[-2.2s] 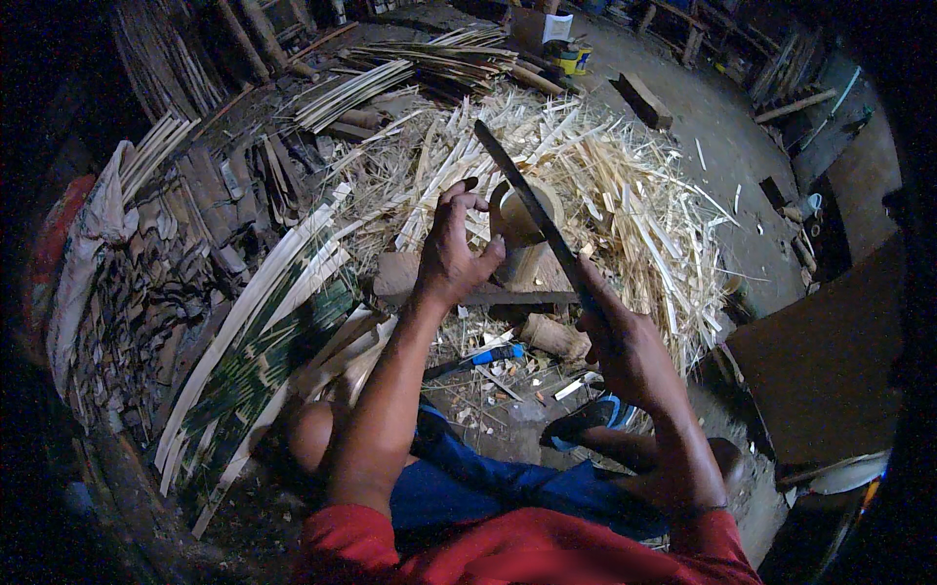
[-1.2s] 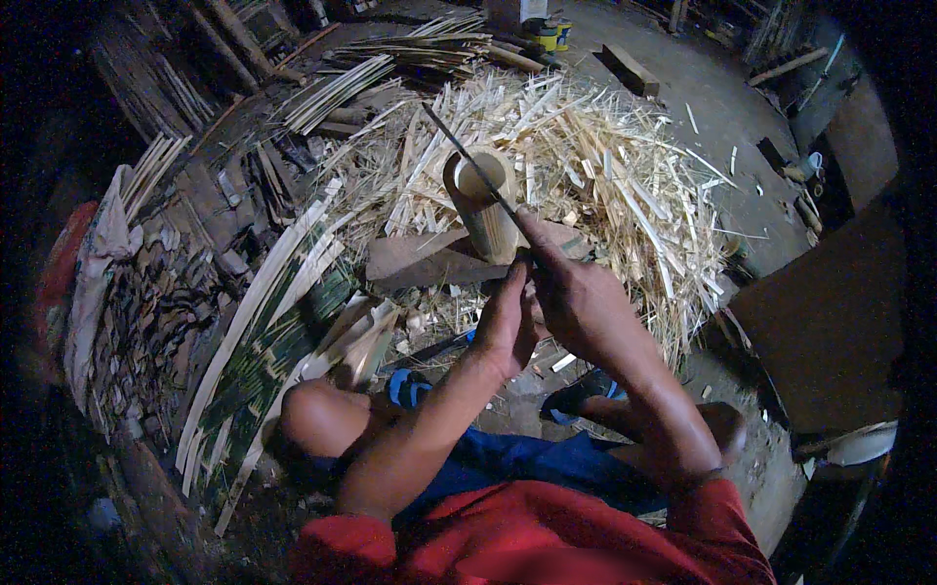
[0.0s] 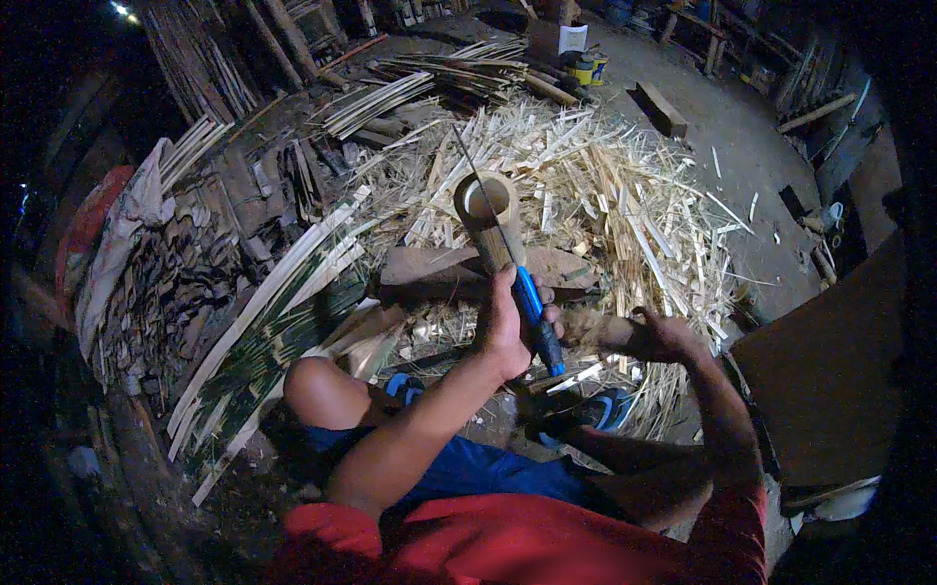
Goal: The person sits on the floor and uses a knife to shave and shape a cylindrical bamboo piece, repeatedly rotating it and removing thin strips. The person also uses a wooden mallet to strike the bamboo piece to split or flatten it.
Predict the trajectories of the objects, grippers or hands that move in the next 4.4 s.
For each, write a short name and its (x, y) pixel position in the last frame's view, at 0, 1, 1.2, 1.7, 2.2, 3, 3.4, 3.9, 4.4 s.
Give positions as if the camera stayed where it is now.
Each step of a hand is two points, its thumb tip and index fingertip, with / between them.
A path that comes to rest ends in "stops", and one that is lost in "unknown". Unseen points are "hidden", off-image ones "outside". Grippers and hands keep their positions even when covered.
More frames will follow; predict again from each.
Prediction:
blue-handled machete: (508, 252) (517, 270) (468, 218) (448, 207) (447, 206) (456, 240) (457, 215) (446, 246) (445, 265)
wooden log mallet: (612, 333) (503, 155) (577, 135) (495, 147) (479, 131) (516, 182) (580, 37) (683, 66) (541, 113)
bamboo section: (490, 219) (490, 219) (490, 219) (490, 219) (490, 219) (490, 219) (490, 219) (485, 216) (466, 210)
left hand: (507, 262)/(533, 282) (513, 264)/(535, 287) (463, 263)/(454, 267) (430, 253)/(419, 229) (436, 263)/(424, 240) (449, 274)/(434, 233) (441, 259)/(433, 246) (430, 280)/(426, 259) (438, 293)/(428, 274)
right hand: (641, 352)/(640, 311) (586, 231)/(572, 154) (612, 214)/(627, 139) (548, 183)/(564, 130) (536, 152)/(556, 80) (551, 243)/(570, 172) (587, 148)/(619, 90) (630, 41)/(652, 34) (554, 166)/(589, 105)

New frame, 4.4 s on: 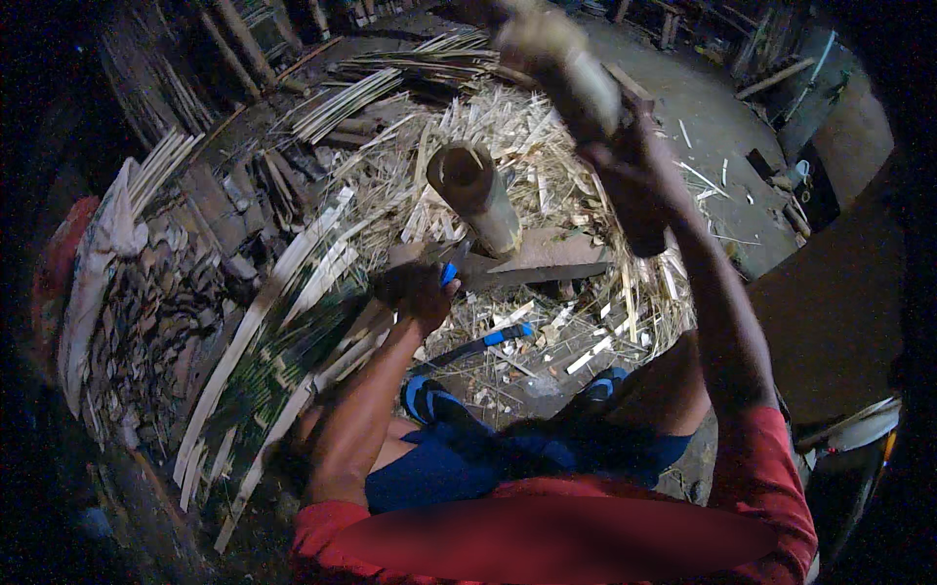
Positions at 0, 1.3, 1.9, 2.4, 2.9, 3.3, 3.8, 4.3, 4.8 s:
blue-handled machete: (458, 256) (583, 247) (592, 293) (577, 286) (570, 243) (534, 226) (510, 230) (508, 229) (505, 217)
wooden log mallet: (583, 95) (634, 245) stops
bamboo section: (474, 197) (564, 360) (520, 330) (483, 240) (529, 239) (514, 256) (519, 258) (518, 256) (517, 249)
left hand: (455, 286)/(440, 268) (558, 289)/(548, 293) (522, 367)/(503, 354) (527, 281)/(494, 251) (552, 273)/(506, 208) (539, 280)/(505, 238) (539, 279)/(503, 242) (538, 279)/(502, 243) (537, 270)/(498, 235)
right hand: (591, 146)/(615, 88) (579, 286)/(583, 282) (594, 317)/(593, 318) (582, 319)/(583, 313) (577, 312)/(581, 274) (566, 309)/(565, 281) (551, 312)/(554, 285) (558, 309)/(554, 285) (552, 302)/(558, 282)

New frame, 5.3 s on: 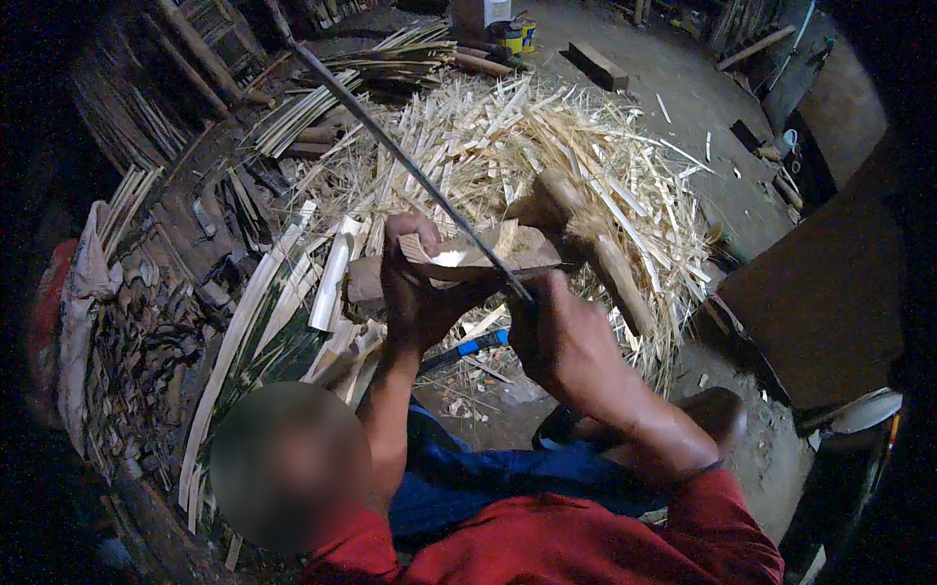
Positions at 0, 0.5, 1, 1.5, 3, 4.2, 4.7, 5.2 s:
blue-handled machete: (436, 197) (429, 142) (384, 177) (455, 233) (466, 302) (469, 210) (474, 215) (482, 179)
bamboo section: (457, 260) (437, 220) (406, 200) (432, 202) (310, 335) (463, 261) (468, 263) (474, 246)
left hand: (483, 281)/(427, 248) (323, 92)/(308, 59) (323, 125)/(328, 142) (402, 194)/(392, 177) (351, 287)/(327, 274) (481, 265)/(464, 252) (456, 246)/(464, 249) (489, 260)/(481, 233)
right hand: (519, 318)/(530, 292) (498, 201)/(505, 181) (484, 224)/(482, 202) (487, 268)/(492, 247) (486, 345)/(497, 335) (505, 313)/(504, 259) (504, 309)/(506, 264) (526, 286)/(535, 261)

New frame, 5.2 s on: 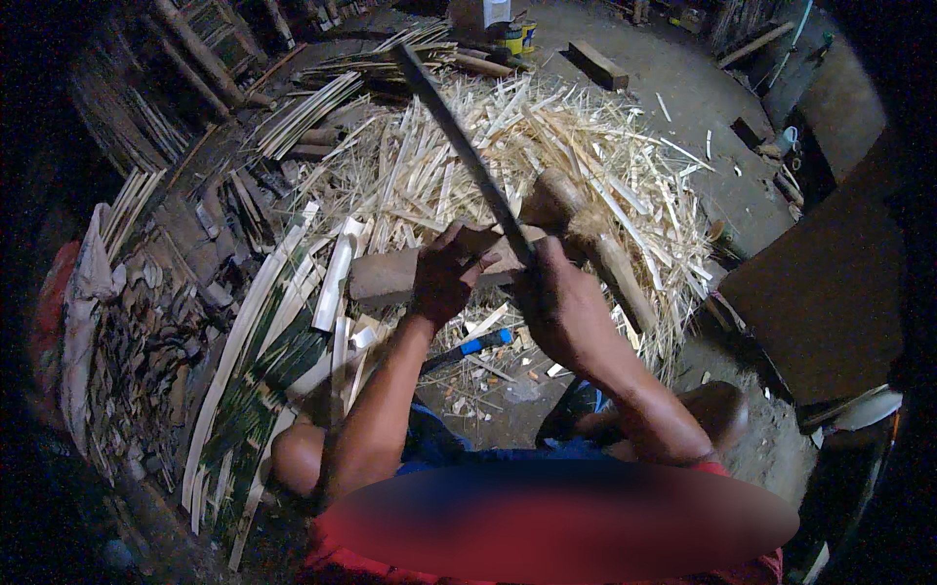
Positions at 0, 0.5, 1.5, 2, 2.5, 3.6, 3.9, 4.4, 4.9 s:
blue-handled machete: (483, 178) (489, 131) (476, 234) (468, 248) (506, 283) (406, 299) (413, 297) (411, 293) (508, 249)
bamboo section: (476, 244) (486, 209) (464, 200) (458, 209) (432, 211) hidden hidden hidden hidden
split bamboo half: (338, 273) (338, 273) (338, 273) (338, 273) (338, 273) (338, 273) (296, 259) (281, 240) (411, 232)
left hand: (491, 258)/(482, 232) (385, 67)/(392, 31) (464, 182)/(441, 172) (456, 207)/(440, 196) (415, 194)/(396, 184) (348, 317)/(344, 314) (354, 311)/(347, 305) (340, 277)/(323, 281) (413, 242)/(418, 232)
right hand: (527, 283)/(536, 258) (552, 201)/(562, 183) (497, 259)/(503, 245) (468, 281)/(484, 253) (507, 301)/(518, 285) (434, 337)/(445, 331) (437, 337)/(447, 329) (434, 337)/(443, 337) (501, 309)/(507, 312)

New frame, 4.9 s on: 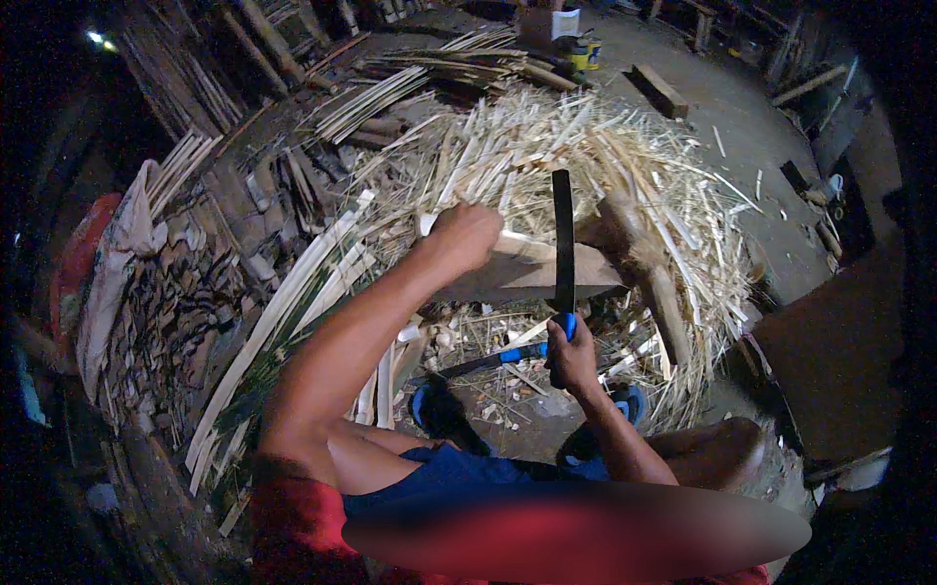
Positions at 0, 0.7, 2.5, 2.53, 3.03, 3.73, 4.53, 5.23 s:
blue-handled machete: (565, 266) (614, 223) (576, 207) (578, 203) (549, 203) (546, 259) (562, 252) (515, 290)
split bamboo half: (505, 241) (569, 246) (581, 248) (580, 248) (549, 229) (553, 220) (577, 211) (394, 278)
left hand: (477, 246)/(483, 237) (575, 270)/(544, 209) (550, 273)/(504, 224) (543, 270)/(494, 219) (523, 133)/(499, 142) (555, 185)/(532, 159) (600, 214)/(586, 193) (387, 227)/(372, 220)
right hand: (550, 323)/(555, 327) (613, 333)/(625, 294) (617, 295)/(628, 270) (616, 288)/(627, 264) (589, 239)/(599, 234) (552, 284)/(562, 273) (570, 293)/(578, 279) (530, 338)/(541, 321)

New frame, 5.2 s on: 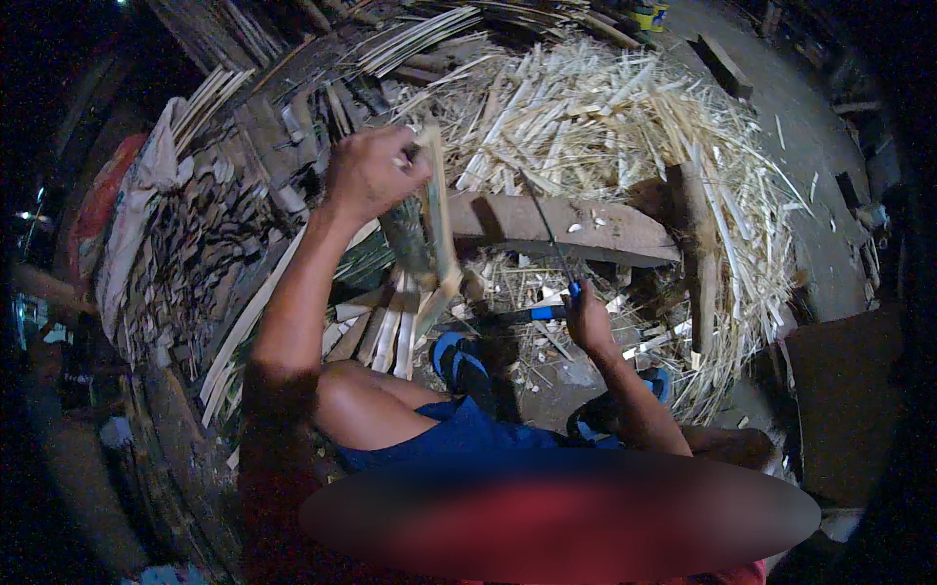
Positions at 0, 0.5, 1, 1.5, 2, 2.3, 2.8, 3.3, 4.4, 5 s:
blue-handled machete: (556, 246) (559, 255) (670, 222) (663, 182) (620, 184) (662, 127) (674, 78) (593, 194) (595, 203) (606, 275)
split bamboo half: (425, 219) (403, 241) (632, 169) (620, 235) (598, 230) (612, 205) (655, 164) (617, 197) (619, 170) (471, 189)
left hand: (423, 162)/(406, 154) (458, 187)/(440, 170) (669, 188)/(642, 118) (620, 248)/(616, 225) (602, 242)/(598, 217) (613, 220)/(609, 194) outside (583, 120)/(574, 120) (627, 155)/(613, 137) (439, 143)/(430, 119)
right hand: (566, 299)/(579, 283) (568, 310)/(580, 296) (650, 295)/(661, 290) (647, 314)/(671, 259) (624, 296)/(639, 243) (674, 273)/(690, 252) (722, 188)/(736, 162) (627, 244)/(637, 239) (594, 232)/(608, 209) (602, 298)/(628, 285)

